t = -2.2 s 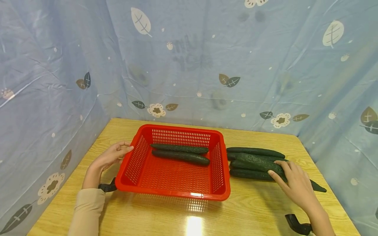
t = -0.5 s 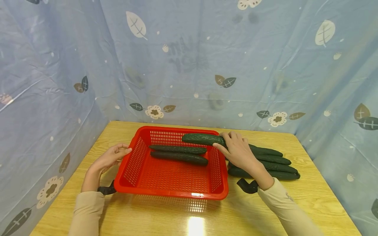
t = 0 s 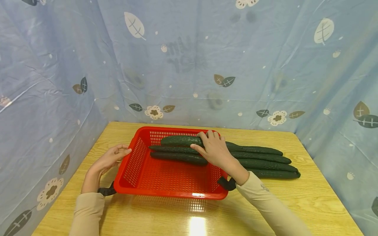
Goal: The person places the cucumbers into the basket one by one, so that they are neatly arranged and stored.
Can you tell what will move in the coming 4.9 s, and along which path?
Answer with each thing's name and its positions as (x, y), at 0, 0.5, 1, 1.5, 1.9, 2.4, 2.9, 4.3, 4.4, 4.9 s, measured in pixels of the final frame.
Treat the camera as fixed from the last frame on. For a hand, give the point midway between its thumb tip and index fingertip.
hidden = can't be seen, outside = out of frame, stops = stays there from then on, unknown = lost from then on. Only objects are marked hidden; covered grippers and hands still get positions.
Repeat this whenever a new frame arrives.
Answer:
thick dark green cucumber: (198, 141) (187, 145) (182, 149) (179, 154) (179, 158) (178, 162) stops
right hand: (195, 143) (182, 145) (176, 148) (173, 152) (174, 160) (175, 162) (177, 159) (205, 145) (209, 146) (224, 151)

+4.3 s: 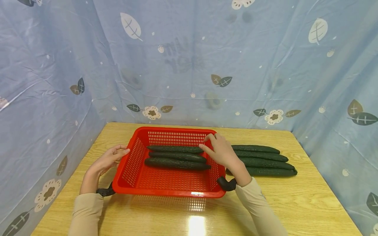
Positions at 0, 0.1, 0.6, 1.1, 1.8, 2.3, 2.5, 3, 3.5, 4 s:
right hand: (203, 145) (206, 145) (222, 151) (238, 159) (259, 168) (262, 173) (262, 174) (262, 174) (262, 172) (257, 175)

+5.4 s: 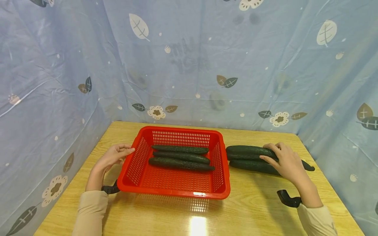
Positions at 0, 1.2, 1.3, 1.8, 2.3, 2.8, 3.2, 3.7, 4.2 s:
long dark green cucumber: (270, 154) (237, 140) (230, 140) (210, 141) (194, 146) (184, 152) (180, 156) (178, 162) (178, 170)
right hand: (264, 154) (235, 142) (228, 142) (207, 143) (192, 148) (178, 152) (172, 156) (174, 165) (179, 172)

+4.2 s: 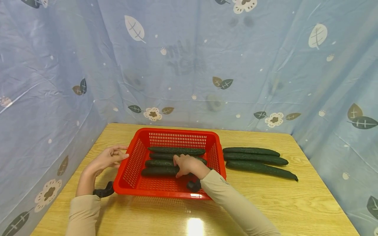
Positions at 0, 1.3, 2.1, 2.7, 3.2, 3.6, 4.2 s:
right hand: (176, 173) (184, 164) (214, 156) (235, 155) (251, 163) (257, 168) (254, 168)

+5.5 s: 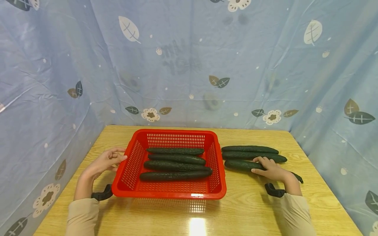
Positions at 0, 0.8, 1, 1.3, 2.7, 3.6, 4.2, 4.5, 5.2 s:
long curved cucumber with stem: (264, 168) (268, 158) (268, 157) (267, 155) (225, 163) (194, 170) (177, 175) (174, 177) (175, 182)
right hand: (254, 167) (258, 156) (257, 156) (253, 154) (213, 163) (181, 171) (165, 177) (163, 179) (165, 183)

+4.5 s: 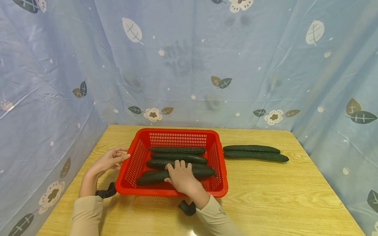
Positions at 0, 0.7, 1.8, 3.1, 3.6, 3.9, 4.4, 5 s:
long curved cucumber with stem: (176, 175) (177, 180) (177, 183) stops
right hand: (165, 177) (167, 181) (170, 180) (188, 173) (212, 164) (227, 155) (243, 152) (250, 155)

